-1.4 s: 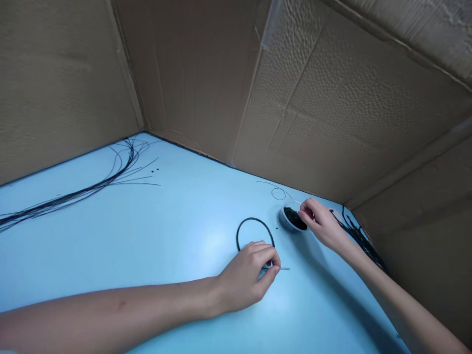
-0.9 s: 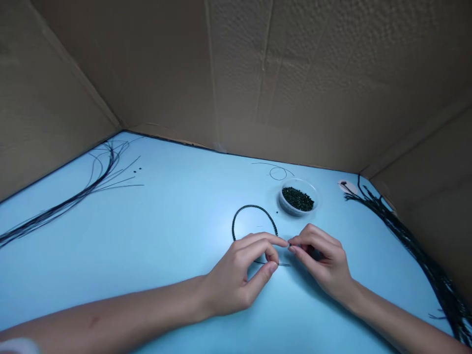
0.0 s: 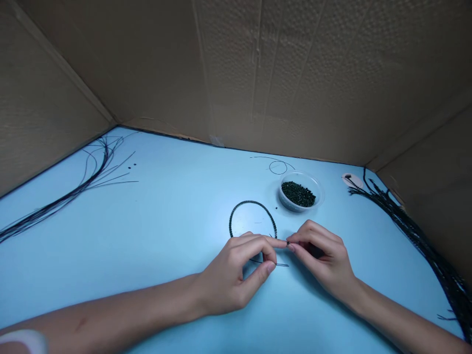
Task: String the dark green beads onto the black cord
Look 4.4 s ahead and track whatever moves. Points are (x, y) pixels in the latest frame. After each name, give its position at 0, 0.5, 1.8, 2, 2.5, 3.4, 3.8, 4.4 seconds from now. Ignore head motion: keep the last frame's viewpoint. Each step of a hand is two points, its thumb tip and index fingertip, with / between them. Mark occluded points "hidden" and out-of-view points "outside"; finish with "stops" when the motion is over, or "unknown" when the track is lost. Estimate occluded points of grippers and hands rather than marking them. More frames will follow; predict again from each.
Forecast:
small dark green bead: (288, 244) (286, 245) (285, 256) (284, 256) (283, 258) (282, 259) stops
right hand: (292, 245)/(286, 245) (291, 246)/(285, 248) (286, 254)/(284, 259) (286, 254)/(283, 260) (286, 256)/(283, 260) (286, 260)/(284, 264) (286, 261)/(283, 265) (285, 262)/(279, 266)

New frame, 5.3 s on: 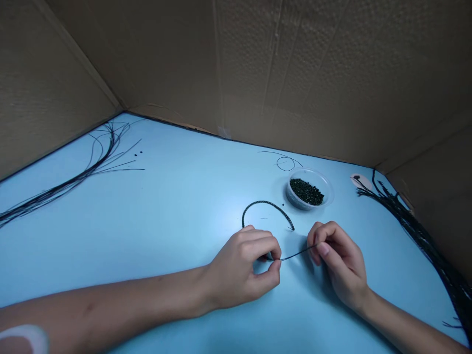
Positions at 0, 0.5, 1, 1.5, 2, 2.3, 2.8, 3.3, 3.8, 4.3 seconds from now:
black cord strung with dark green beads: (246, 208) (249, 212) (250, 211) (250, 211) (252, 217) (252, 218) (250, 219) (249, 220) (242, 215) (236, 217)
left hand: (275, 261)/(277, 269) (278, 261)/(278, 268) (280, 266)/(281, 272) (284, 270)/(282, 275) (275, 272)/(277, 276) (274, 272)/(273, 274) (269, 265)/(267, 267) (266, 263)/(260, 264) (278, 259)/(277, 253) (288, 275)/(286, 277)
right hand: (318, 243)/(318, 252) (306, 251)/(300, 245) (292, 265)/(292, 267) (292, 269)/(291, 274) (297, 261)/(297, 268) (305, 245)/(307, 254) (311, 240)/(314, 248) (312, 240)/(315, 248) (305, 245)/(309, 255) (295, 271)/(292, 278)

